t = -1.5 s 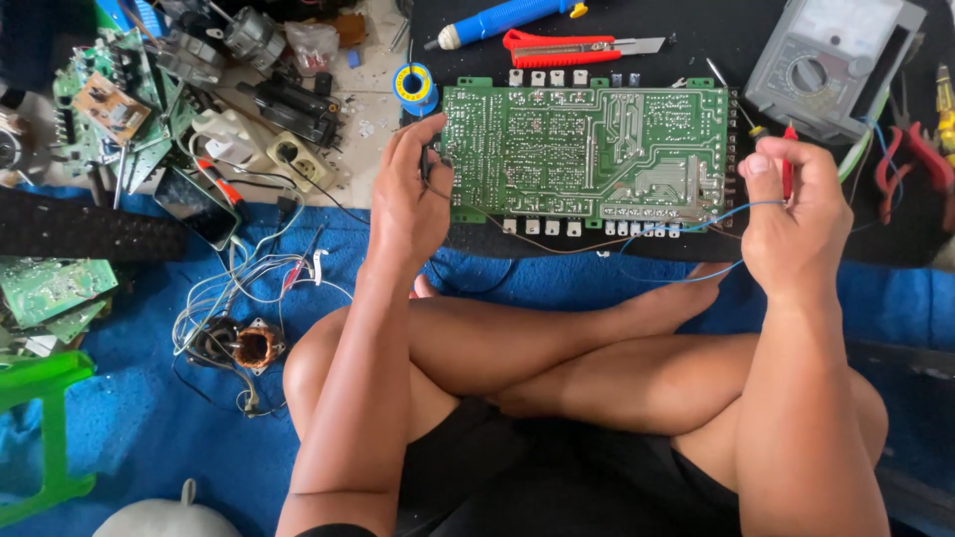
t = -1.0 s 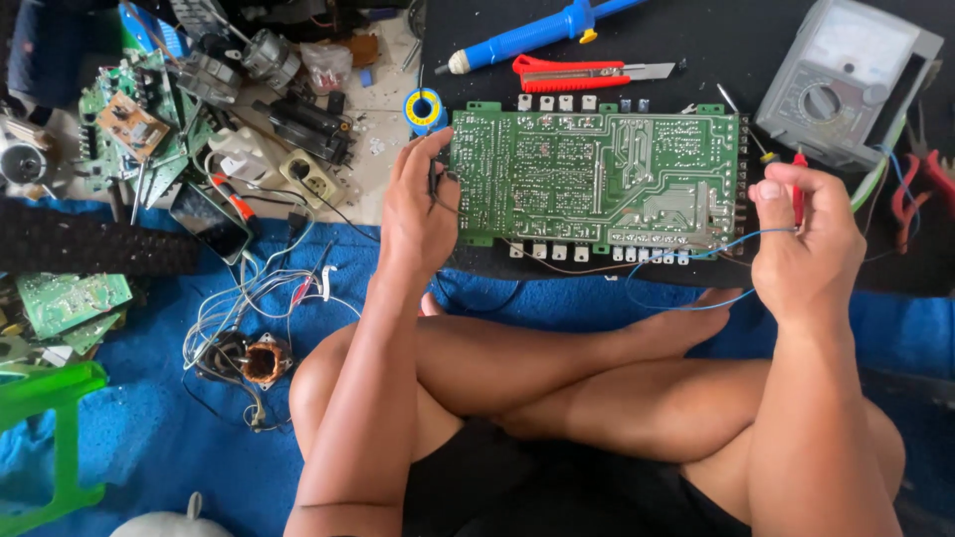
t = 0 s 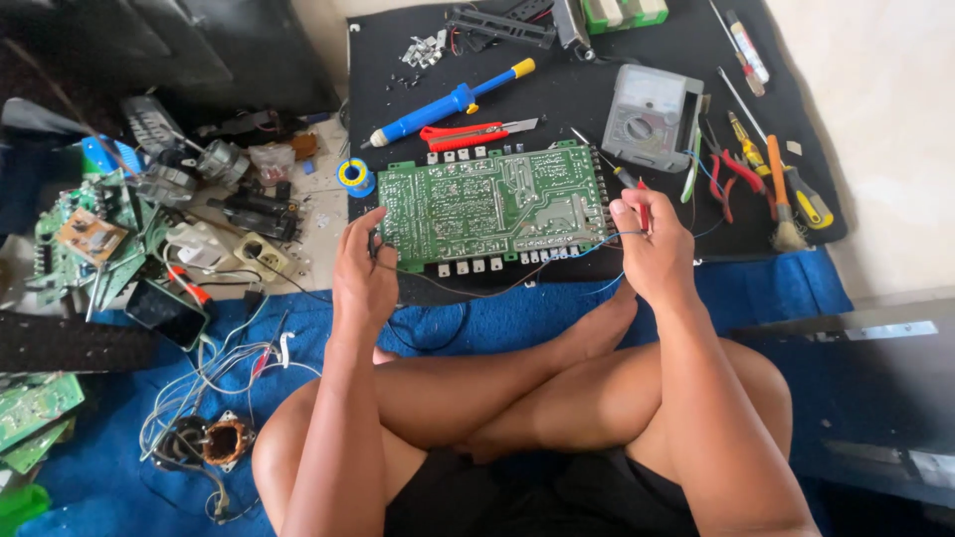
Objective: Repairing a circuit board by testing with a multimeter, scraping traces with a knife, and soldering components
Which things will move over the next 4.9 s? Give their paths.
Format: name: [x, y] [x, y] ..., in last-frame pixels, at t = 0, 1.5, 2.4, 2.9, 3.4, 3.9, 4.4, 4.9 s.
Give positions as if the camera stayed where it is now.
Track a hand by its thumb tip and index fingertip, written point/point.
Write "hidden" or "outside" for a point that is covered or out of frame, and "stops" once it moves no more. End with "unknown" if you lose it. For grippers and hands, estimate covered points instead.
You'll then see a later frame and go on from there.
black multimeter probe: [372, 242] [336, 254] [354, 243] [353, 246] [356, 250] [358, 255] [388, 278] [401, 266]
red multimeter probe: [643, 207] [702, 202] [667, 208] [669, 209] [642, 218] [613, 227] [615, 231] [505, 314]
left hand: [385, 249]/[385, 209] [356, 269]/[336, 214] [370, 264]/[361, 212] [372, 259]/[362, 209] unknown
right hand: [615, 206]/[627, 202] [663, 227]/[687, 185] [651, 241]/[656, 191] [648, 234]/[657, 190] [653, 237]/[649, 240] [614, 221]/[604, 209] [618, 253]/[613, 210] [523, 320]/[510, 309]

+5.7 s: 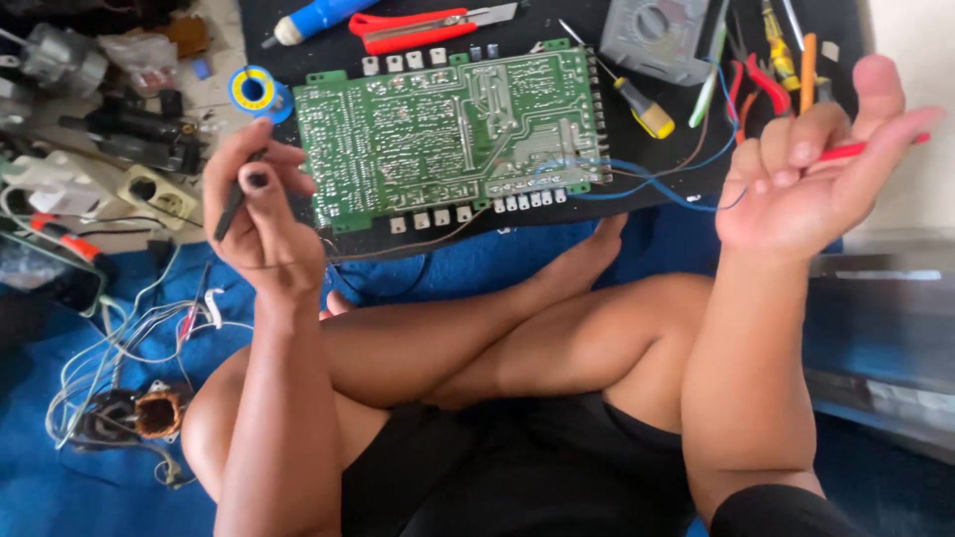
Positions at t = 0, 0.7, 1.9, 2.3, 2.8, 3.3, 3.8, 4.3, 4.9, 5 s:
black multimeter probe: [234, 200] [332, 231] [362, 182] [364, 180] [366, 177] [360, 175] [345, 168] [324, 163] [311, 162] [312, 161]
red multimeter probe: [861, 148] [861, 157] [653, 156] [650, 156] [654, 152] [644, 152] [633, 152] [650, 130] [661, 112] [661, 113]
left hand: [253, 172]/[264, 132] [370, 212]/[391, 187] [386, 167]/[378, 153] [388, 165]/[380, 150] [389, 164]/[381, 149] [384, 160]/[375, 143] [369, 153]/[357, 137] [344, 150]/[335, 139] [333, 153]/[321, 136] [334, 153]/[322, 136]
right hand: [926, 150]/[870, 67] [836, 173]/[842, 117] [628, 163]/[626, 159] [625, 163]/[623, 160] [628, 160]/[625, 159] [620, 159]/[616, 155] [612, 157]/[607, 152] [628, 125]/[625, 116] [649, 104]/[641, 94] [648, 108]/[640, 98]

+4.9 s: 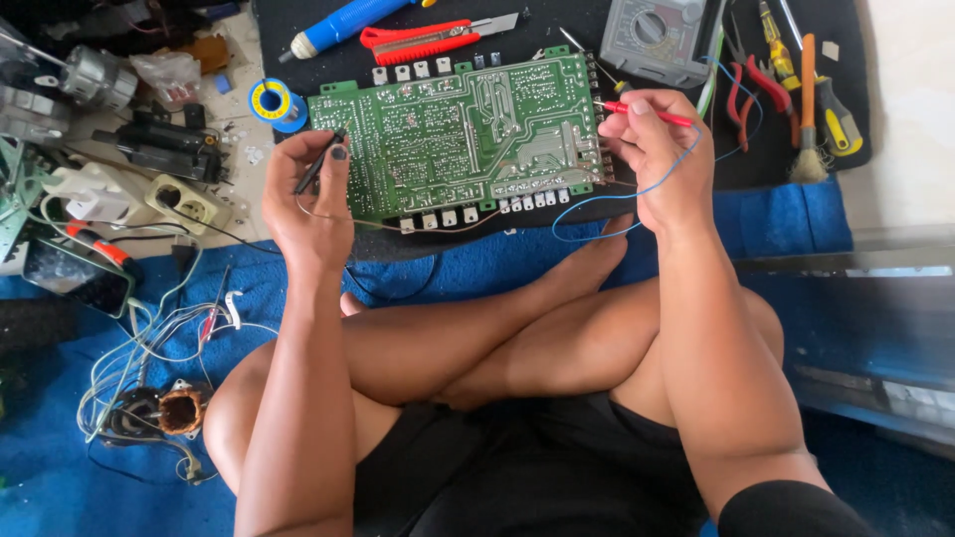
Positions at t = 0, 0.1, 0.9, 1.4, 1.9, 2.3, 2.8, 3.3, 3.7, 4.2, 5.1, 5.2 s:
black multimeter probe: [318, 164] [318, 163] [334, 169] [335, 180] [361, 181] [362, 183] [345, 192] [438, 208] stops
red multimeter probe: [649, 113] [649, 115] [647, 130] [599, 167] [595, 166] [609, 145] [611, 141] [543, 175] [557, 166] [521, 182] stops
left hand: [338, 155]/[327, 140] [339, 155]/[328, 140] [352, 163]/[344, 146] [356, 165]/[349, 154] [383, 171]/[370, 158] [385, 174]/[375, 162] [364, 182]/[361, 167] [452, 196]/[450, 182] stops
right hand: [637, 107]/[630, 98] [636, 110]/[629, 101] [630, 128]/[625, 115] [575, 163]/[570, 153] [574, 158]/[575, 152] [588, 139]/[585, 135] [595, 137]/[592, 130] [534, 170]/[525, 169] [547, 166]/[539, 160] [512, 182]/[505, 173] stops

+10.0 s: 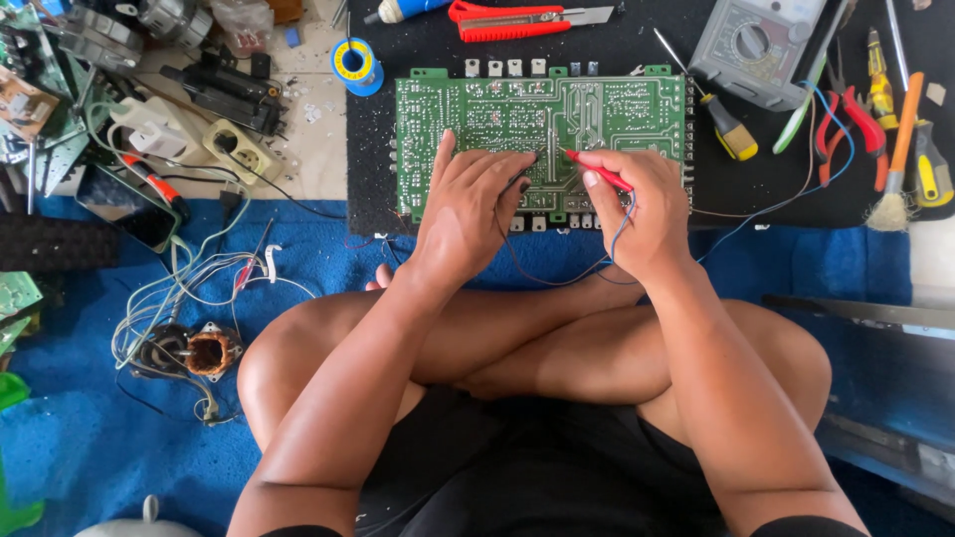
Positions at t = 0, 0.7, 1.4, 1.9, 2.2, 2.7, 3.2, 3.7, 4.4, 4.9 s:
black multimeter probe: [518, 175] [518, 172] [522, 175] [530, 175] [525, 178] [526, 173] [525, 171] [534, 190] [537, 200] [539, 208]
red multimeter probe: [601, 172] [599, 169] [599, 168] [602, 167] [600, 168] [606, 165] [608, 165] [609, 159] [614, 160] [628, 166]
left hand: [528, 177]/[533, 150] [527, 176]/[531, 150] [531, 176]/[537, 151] [543, 175]/[546, 148] [537, 174]/[543, 148] [537, 172]/[543, 149] [537, 167]/[544, 145] [542, 161]/[547, 139] [538, 163]/[543, 132] [552, 181]/[556, 162]
right hand: [591, 172]/[584, 159] [588, 172]/[582, 158] [589, 171]/[583, 157] [591, 170]/[584, 155] [589, 172]/[584, 158] [594, 171]/[588, 154] [594, 168]/[590, 153] [596, 163]/[591, 149] [602, 184]/[600, 163] [615, 169]/[603, 146]

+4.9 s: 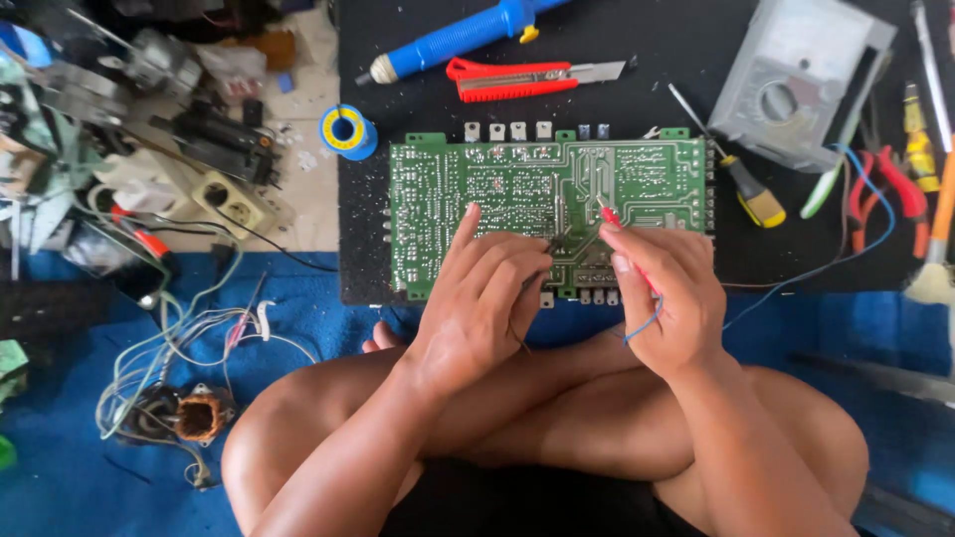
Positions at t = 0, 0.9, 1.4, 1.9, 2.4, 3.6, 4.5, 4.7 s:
black multimeter probe: [537, 268] [494, 350] [494, 350] [494, 350] hidden hidden hidden hidden
red multimeter probe: [630, 258] [520, 352] [516, 355] [516, 355] hidden hidden hidden hidden
red utility knife: [525, 79] [533, 63] [546, 13] [506, 264] [513, 294] [564, 321] stops
left hand: [544, 276]/[547, 254] [499, 72]/[527, 53] [533, 43]/[527, 21] [506, 268]/[516, 196] [518, 302]/[517, 239] [566, 337]/[594, 274] [564, 339]/[586, 274] [560, 334]/[578, 268]
right hand: [615, 255]/[601, 233] [583, 362]/[541, 345] [630, 367]/[611, 350] [688, 238]/[705, 210] [674, 228]/[697, 198] [643, 270]/[642, 267] [661, 253]/[653, 251] [649, 245]/[648, 243]

